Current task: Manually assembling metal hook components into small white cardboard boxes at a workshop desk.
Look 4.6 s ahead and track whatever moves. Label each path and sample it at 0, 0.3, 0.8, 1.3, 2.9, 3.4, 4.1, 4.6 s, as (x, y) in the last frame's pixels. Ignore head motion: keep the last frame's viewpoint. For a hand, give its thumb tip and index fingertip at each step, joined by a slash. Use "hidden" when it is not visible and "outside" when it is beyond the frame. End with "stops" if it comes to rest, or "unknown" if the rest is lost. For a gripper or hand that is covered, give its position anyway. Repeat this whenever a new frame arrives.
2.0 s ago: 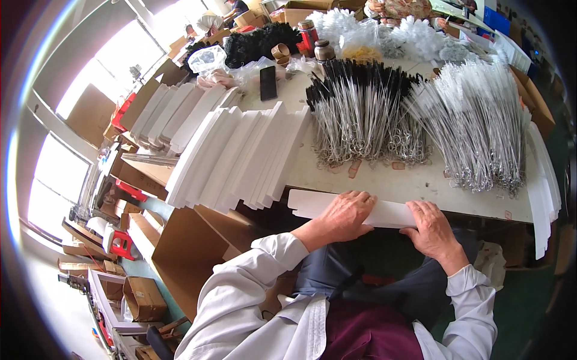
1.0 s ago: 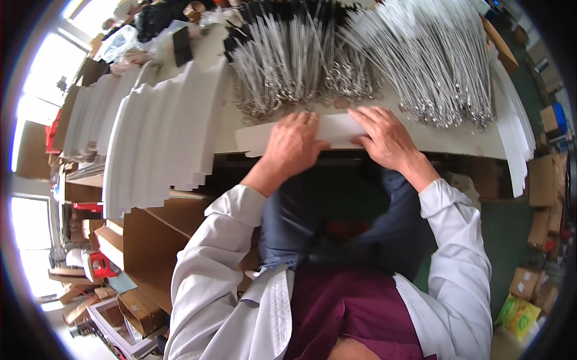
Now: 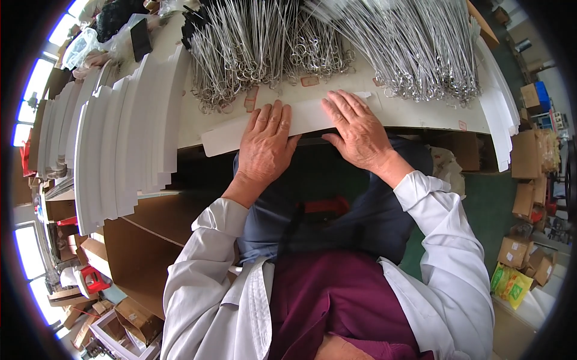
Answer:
long white cardboard box: (294, 118) (286, 118) (290, 126) (276, 179) (303, 198) (300, 204) (306, 206) (299, 207)
left hand: (295, 135)/(287, 104) (257, 141)/(249, 110) (228, 157)/(227, 131) (294, 189)/(284, 155) (311, 206)/(300, 185) (314, 208)/(294, 179) (314, 212)/(299, 187) (310, 212)/(295, 188)
right hand: (325, 132)/(323, 100) (319, 135)/(318, 98) (353, 127)/(355, 99) (332, 159)/(333, 132) (311, 198)/(312, 181) (304, 195)/(306, 192) (310, 192)/(312, 198) (305, 203)/(304, 193)

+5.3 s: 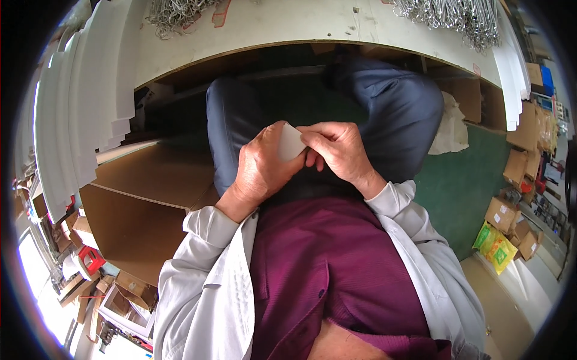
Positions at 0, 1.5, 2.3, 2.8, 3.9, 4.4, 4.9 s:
long white cardboard box: (290, 144) (287, 146) (260, 26) (247, 23) (232, 32) stops
left hand: (302, 151)/(286, 123) (295, 152)/(282, 122) (228, 59)/(221, 20) (223, 54)/(214, 27) (240, 33)/(234, 15) outside outside
right hand: (304, 134)/(294, 131) (289, 149)/(285, 125) (353, 24)/(365, 6) outside outside outside outside

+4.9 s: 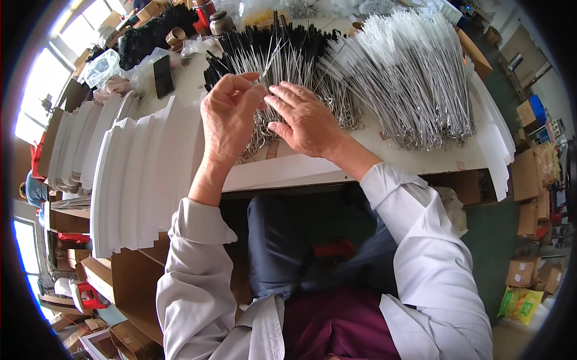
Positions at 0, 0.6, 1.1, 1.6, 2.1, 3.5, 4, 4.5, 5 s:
bunch of black-bristled wire brushes: (269, 65) (209, 53) (304, 129) (363, 138) (379, 144) (438, 138) (423, 141) (383, 114) (387, 97)
left hand: (257, 89)/(258, 93) (141, 63)/(152, 59) (179, 153)/(194, 150) (280, 193)/(281, 199) (320, 206)/(319, 210) (365, 163)/(361, 163) (375, 134)/(369, 139) (376, 113)/(372, 114) (367, 70)/(361, 70)
right hand: (274, 124)/(273, 96) (267, 121)/(272, 92) (300, 125)/(270, 97) (351, 135)/(335, 136) (380, 123)/(365, 125) (438, 140)/(423, 140) (423, 146)/(411, 153) (384, 102)/(372, 109) (388, 85)/(375, 90)

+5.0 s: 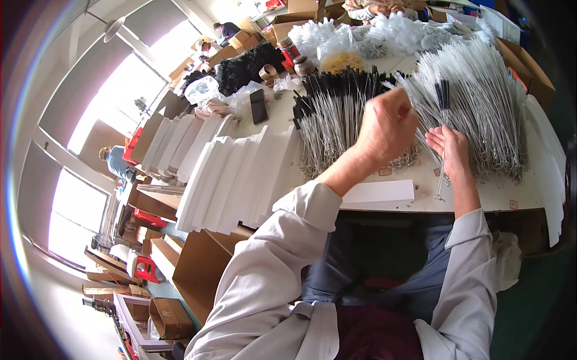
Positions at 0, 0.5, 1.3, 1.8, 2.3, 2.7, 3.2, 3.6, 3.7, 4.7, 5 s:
long white cardboard box: (352, 193) (352, 193) (352, 193) (352, 193) (352, 193) (354, 198) (296, 167) (299, 179) (300, 180) (324, 201) (342, 213)
bunch of black-bristled wire brushes: (444, 135) (446, 133) (390, 180) (399, 216) (421, 221) (433, 228) (395, 254) (385, 255) (385, 254) (388, 242) (405, 243)
bunch of white-bristled wire brushes: hidden (377, 93) (382, 175) (395, 214) (418, 220) (430, 226) (390, 255) (381, 255) (380, 254) (386, 245) (403, 246)
left hand: (407, 113)/(403, 113) (336, 42)/(342, 45) (332, 98)/(342, 105) (353, 164)/(349, 164) (358, 211)/(355, 180) (338, 213)/(334, 192) (299, 155)/(312, 150) (299, 166)/(315, 161) (301, 169)/(318, 164) (331, 198)/(352, 198) (360, 261)/(360, 252)
right hand: (444, 123)/(434, 129) (443, 124)/(434, 130) (395, 170)/(382, 189) (400, 216)/(389, 224) (423, 229)/(419, 232) (436, 235)/(429, 239) (400, 261)/(394, 266) (390, 262)/(388, 266) (390, 261)/(388, 265) (362, 252)/(378, 233) (378, 253)/(392, 244)

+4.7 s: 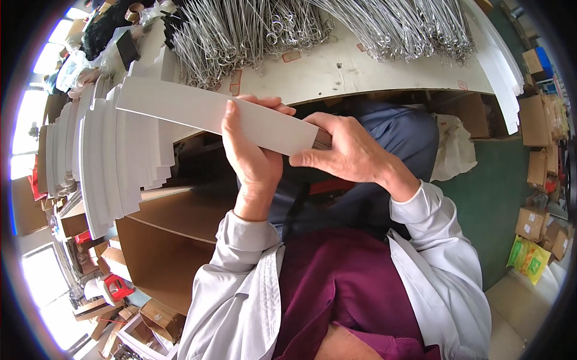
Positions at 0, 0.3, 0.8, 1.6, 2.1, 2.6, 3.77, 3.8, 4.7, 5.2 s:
long white cardboard box: (216, 112) (254, 119) (281, 184) (304, 174) (305, 172) stops
bunch of black-bristled wire brushes: (323, 139) (346, 137) (326, 170) hidden hidden hidden hidden hidden hidden hidden
bunch of white-bristled wire brushes: (322, 144) (345, 140) (327, 173) hidden hidden hidden hidden hidden hidden hidden
left hand: (225, 105)/(255, 97) (294, 175)/(291, 163) (285, 189)/(286, 158) (311, 188)/(295, 160) (311, 185)/(295, 161) (313, 190)/(299, 163) (308, 188)/(295, 164) (308, 187)/(295, 164) stops
right hand: (294, 163)/(305, 132) (315, 158)/(328, 141) (328, 159)/(333, 143) (323, 155)/(326, 149) (324, 167)/(325, 153) (330, 163)/(331, 163) (324, 170)/(331, 167) (323, 170)/(329, 167) (325, 167)/(327, 162) (323, 166)/(328, 162)

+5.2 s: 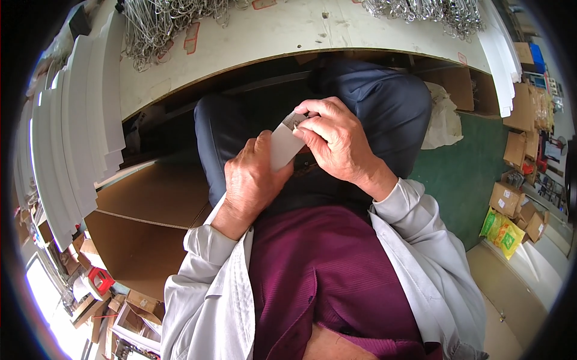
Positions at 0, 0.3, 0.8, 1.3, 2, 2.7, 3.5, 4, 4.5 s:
left hand: (286, 158)/(269, 133) (288, 158)/(271, 132) (293, 159)/(273, 128) (292, 161)/(271, 124) (299, 166)/(289, 126) (294, 160)/(272, 127) (293, 160)/(275, 130) (287, 157)/(272, 129) (278, 172)/(259, 141)
right hand: (298, 133)/(304, 129) (298, 131)/(304, 123) (302, 133)/(300, 121) (301, 145)/(300, 124) (307, 144)/(302, 119) (286, 145)/(289, 142) (292, 137)/(294, 141) (279, 157)/(276, 124) (302, 120)/(296, 93)

